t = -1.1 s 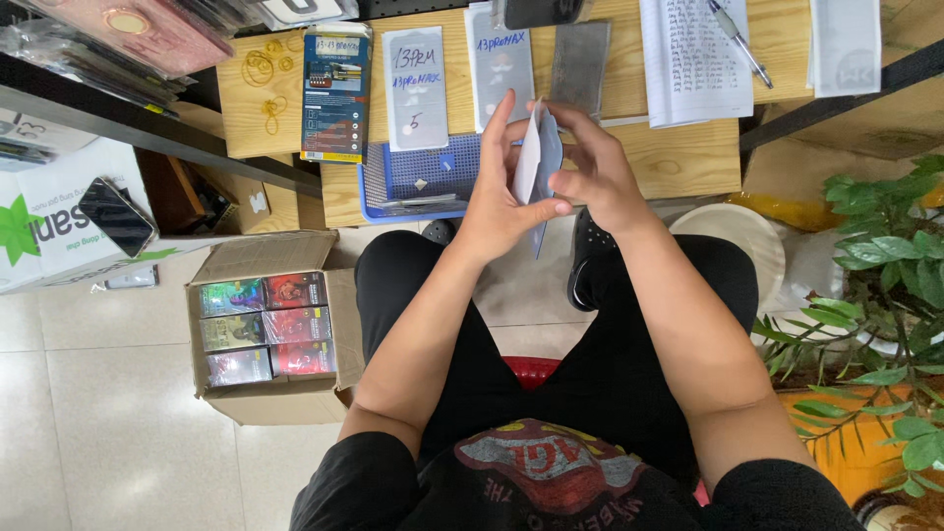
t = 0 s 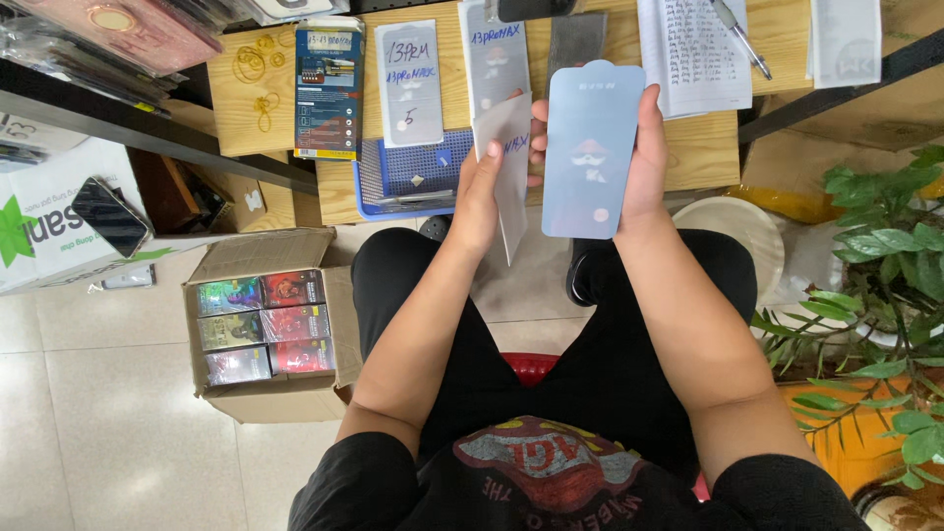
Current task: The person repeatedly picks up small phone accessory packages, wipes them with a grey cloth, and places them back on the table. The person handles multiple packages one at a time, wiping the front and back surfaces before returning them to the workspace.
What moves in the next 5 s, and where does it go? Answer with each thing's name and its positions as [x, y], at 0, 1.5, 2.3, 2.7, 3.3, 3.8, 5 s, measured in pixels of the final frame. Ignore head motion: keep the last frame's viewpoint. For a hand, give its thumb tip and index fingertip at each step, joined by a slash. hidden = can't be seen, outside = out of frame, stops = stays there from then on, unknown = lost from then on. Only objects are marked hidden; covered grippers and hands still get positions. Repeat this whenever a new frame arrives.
tempered glass screen protector with printed backing: [590, 150] [524, 166] [492, 151] [528, 138] [519, 156] [474, 98] [456, 107]
white paper sleeve with blue writing: [507, 171] [520, 253] [498, 239] [517, 221] [499, 188] [438, 121] [428, 138]
grey cleaning cloth: [577, 41] [577, 41] [561, 98] [599, 20] [519, 31] [479, 117] [517, 129]
left hand: [491, 143]/[516, 98] [496, 137]/[549, 123] [444, 108]/[492, 54] [495, 84]/[554, 73] [502, 106]/[530, 98] [421, 67]/[456, 15] [404, 79]/[453, 45]
right hand: [657, 89]/[573, 75] [603, 76]/[594, 65] [581, 91]/[570, 86] [610, 69]/[615, 72] [524, 122]/[513, 93] [485, 191]/[463, 180] [510, 144]/[530, 134]

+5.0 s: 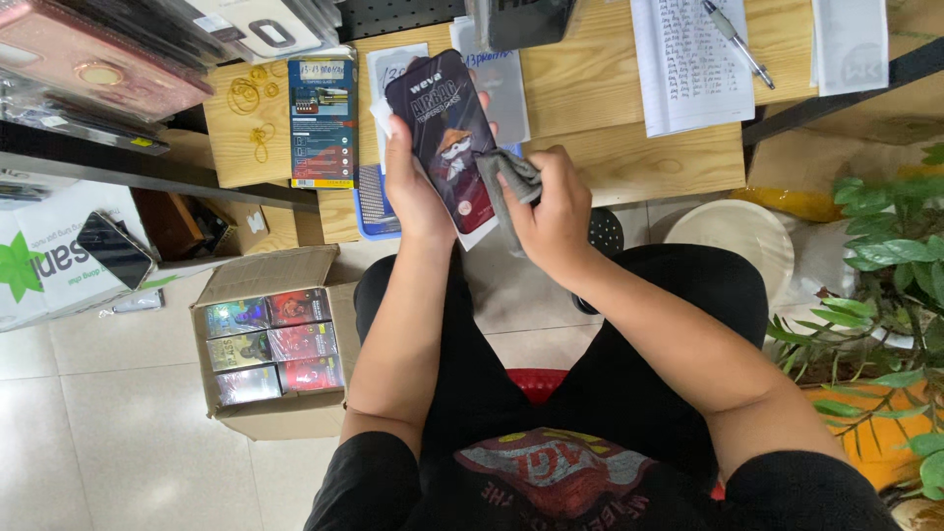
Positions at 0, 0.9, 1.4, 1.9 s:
tempered glass screen protector with printed backing: [450, 142] [528, 193] [506, 159] [443, 137]
white paper sleeve with blue writing: [423, 174] [508, 210] [474, 214] [418, 178]
grey cleaning cloth: [509, 189] [544, 132] [495, 185] [471, 246]
left hand: [396, 119]/[444, 79] [508, 143]/[536, 144] [463, 119]/[518, 107] [388, 104]/[430, 62]
right hand: [506, 175]/[527, 164] [550, 111]/[554, 95] [497, 168]/[488, 163] [464, 226]/[458, 221]

